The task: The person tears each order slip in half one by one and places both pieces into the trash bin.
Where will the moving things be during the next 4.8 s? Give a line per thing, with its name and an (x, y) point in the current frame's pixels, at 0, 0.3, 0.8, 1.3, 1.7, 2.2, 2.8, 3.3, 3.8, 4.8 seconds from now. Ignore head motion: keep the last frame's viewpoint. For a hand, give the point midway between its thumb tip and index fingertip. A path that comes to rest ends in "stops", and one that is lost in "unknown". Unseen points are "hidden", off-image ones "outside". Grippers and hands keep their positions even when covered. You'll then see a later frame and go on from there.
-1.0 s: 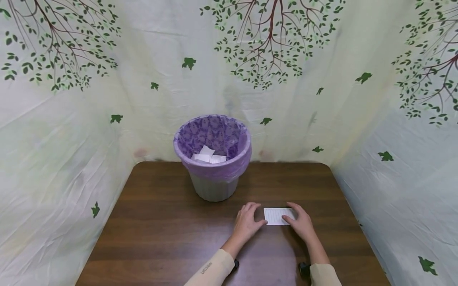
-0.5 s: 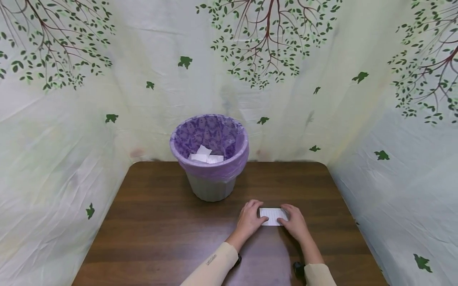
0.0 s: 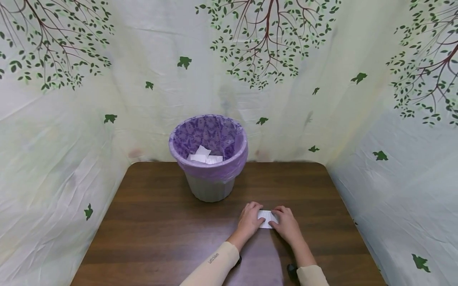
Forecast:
white paper order slip: (268, 219) (265, 224) (264, 226) (261, 226) (260, 220) (252, 216) (248, 213) (248, 213) (251, 210) (261, 202)
left hand: (257, 212) (256, 215) (255, 217) (253, 216) (251, 210) (242, 205) (238, 203) (236, 203) (237, 205) (242, 216)
right hand: (264, 217) (259, 219) (258, 217) (257, 214) (255, 209) (246, 204) (243, 201) (241, 199) (245, 196) (256, 189)

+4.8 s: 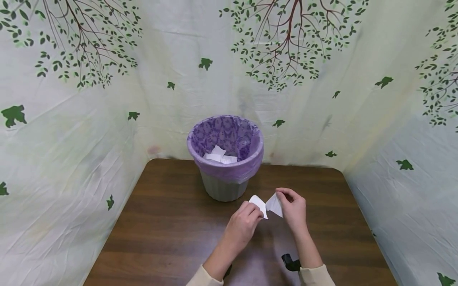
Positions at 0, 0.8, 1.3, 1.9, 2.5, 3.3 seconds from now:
white paper order slip: (276, 204) (282, 200) (277, 201) (268, 186) (256, 161) (241, 150)
white paper slip half: (258, 206) (259, 218) (253, 214) (241, 185) (230, 157) (218, 147)
left hand: (256, 216) (251, 218) (247, 210) (228, 178) (211, 150) (200, 141)
right hand: (271, 191) (282, 187) (276, 189) (268, 173) (257, 148) (243, 139)

